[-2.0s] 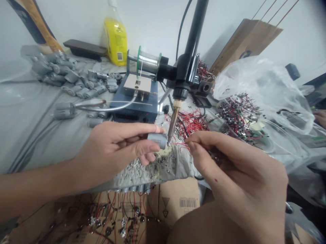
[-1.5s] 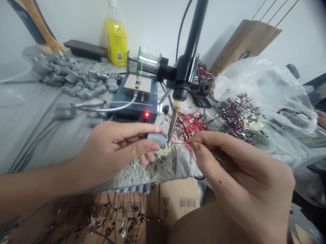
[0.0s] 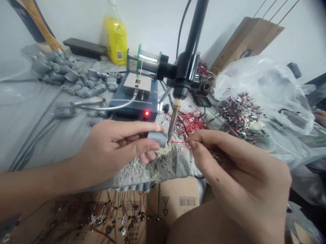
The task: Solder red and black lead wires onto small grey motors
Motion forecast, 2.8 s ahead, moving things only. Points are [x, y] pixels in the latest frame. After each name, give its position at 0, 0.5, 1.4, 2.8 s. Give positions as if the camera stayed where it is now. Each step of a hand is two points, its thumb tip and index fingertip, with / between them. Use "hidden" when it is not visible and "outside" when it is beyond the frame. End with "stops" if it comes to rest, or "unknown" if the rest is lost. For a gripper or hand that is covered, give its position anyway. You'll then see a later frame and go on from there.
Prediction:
red lead wire: [182, 142] [182, 143] [182, 144] [178, 148]
right hand: [193, 144]/[193, 149] [194, 146]/[192, 149] [185, 144]/[186, 145] [191, 151]/[185, 158]

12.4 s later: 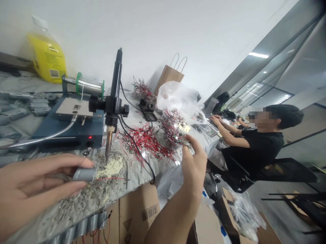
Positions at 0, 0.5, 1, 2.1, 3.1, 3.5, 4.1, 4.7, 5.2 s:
small grey cylindrical motor: hidden hidden [87, 172] [96, 162] [96, 160] stops
red lead wire: hidden hidden [112, 176] [126, 159] [122, 158] [122, 159] [120, 159] stops
black lead wire: hidden [202, 135] [171, 145] [134, 167] [135, 159] [139, 164] [134, 170] [133, 176] [134, 177]
right hand: [184, 144]/[185, 136] [200, 139]/[203, 135] [178, 151]/[180, 144] [140, 166]/[145, 169] [137, 161]/[138, 165] [139, 156]/[139, 160] [130, 156]/[130, 160] [128, 157]/[126, 162] [127, 156]/[126, 162]

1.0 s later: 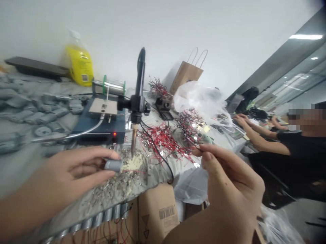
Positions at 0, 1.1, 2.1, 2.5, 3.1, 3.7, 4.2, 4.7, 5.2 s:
small grey cylindrical motor: [114, 165] [122, 157] [122, 155] stops
red lead wire: [134, 172] [148, 157] [145, 156] [145, 157] [143, 156] stops
black lead wire: [196, 146] [158, 166] [158, 158] [162, 163] [159, 169] [157, 175] [159, 176] stops
left hand: [108, 171]/[113, 158] [120, 162]/[123, 153] [123, 161]/[126, 153] [123, 161]/[124, 155] stops
right hand: [204, 153]/[206, 145] [164, 166]/[168, 169] [161, 159]/[162, 164] [161, 155]/[162, 159] [154, 154]/[155, 159] [152, 155]/[150, 160] [151, 154]/[150, 160] [152, 154]/[149, 158] [153, 155]/[150, 160]

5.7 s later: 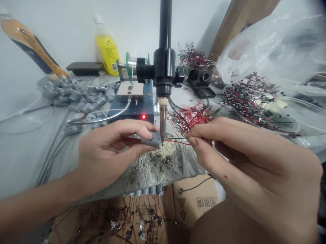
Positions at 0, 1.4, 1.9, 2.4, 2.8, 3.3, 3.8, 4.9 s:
right hand: [196, 140]/[195, 146] [191, 142]/[190, 148] [191, 142]/[190, 149] [192, 144]/[191, 151] [193, 142]/[191, 150] [194, 141]/[189, 149] [193, 143]/[190, 153] [191, 143]/[188, 151]

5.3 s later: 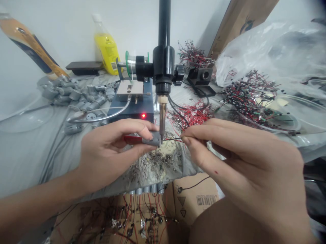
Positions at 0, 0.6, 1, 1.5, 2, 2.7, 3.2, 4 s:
black lead wire: [206, 177] [207, 179] [204, 182] [201, 186] [203, 185] stops
right hand: [193, 139]/[188, 148] [191, 138]/[183, 146] [190, 139]/[181, 146] [191, 139]/[185, 146] [195, 139]/[190, 146] [193, 140]/[188, 147] [192, 140]/[188, 148] [191, 140]/[184, 148]

